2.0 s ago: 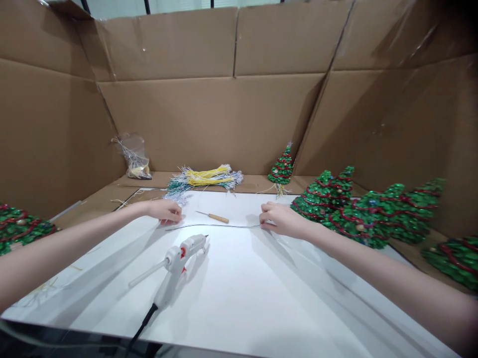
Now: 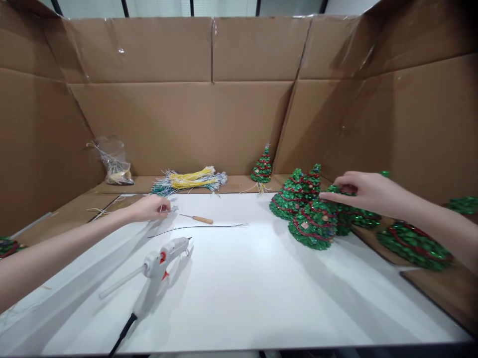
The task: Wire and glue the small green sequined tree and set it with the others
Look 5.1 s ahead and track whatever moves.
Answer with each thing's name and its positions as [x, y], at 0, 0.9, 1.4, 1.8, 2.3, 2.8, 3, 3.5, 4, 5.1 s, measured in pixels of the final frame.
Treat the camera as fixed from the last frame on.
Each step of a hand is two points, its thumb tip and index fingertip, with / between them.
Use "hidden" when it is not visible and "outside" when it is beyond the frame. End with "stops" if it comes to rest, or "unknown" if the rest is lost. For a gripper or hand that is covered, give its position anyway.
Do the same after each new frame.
small green sequined tree: [315, 221] [234, 241] [217, 248] stops
small clear star topper: hidden hidden hidden hidden [168, 207] [192, 203] [207, 255] hidden hidden hidden
left hand: [167, 215]/[168, 214] [163, 219]/[163, 221] [162, 221]/[164, 225] [163, 222]/[165, 225] [170, 205]/[171, 208] [194, 198]/[198, 201] [201, 201]/[200, 202] [184, 209]/[188, 210] [187, 216]/[190, 220] [164, 209]/[165, 210]
right hand: [319, 195]/[343, 197] [233, 205]/[247, 203] [210, 217]/[223, 212] [213, 223]/[222, 210] [224, 183]/[231, 195] [192, 196]/[205, 200] [189, 199]/[204, 206] [250, 197]/[250, 210] [289, 218]/[291, 227] [298, 233]/[299, 243]

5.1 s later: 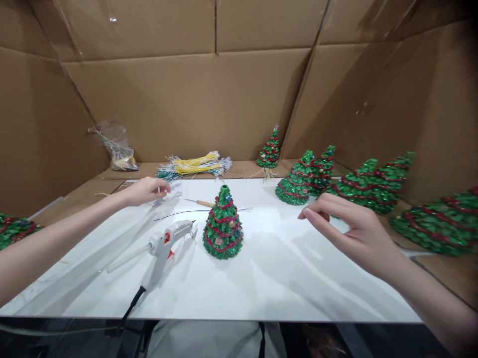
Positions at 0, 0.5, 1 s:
left hand: [168, 193]/[169, 194] [173, 189]/[175, 190] [177, 195]/[181, 191]

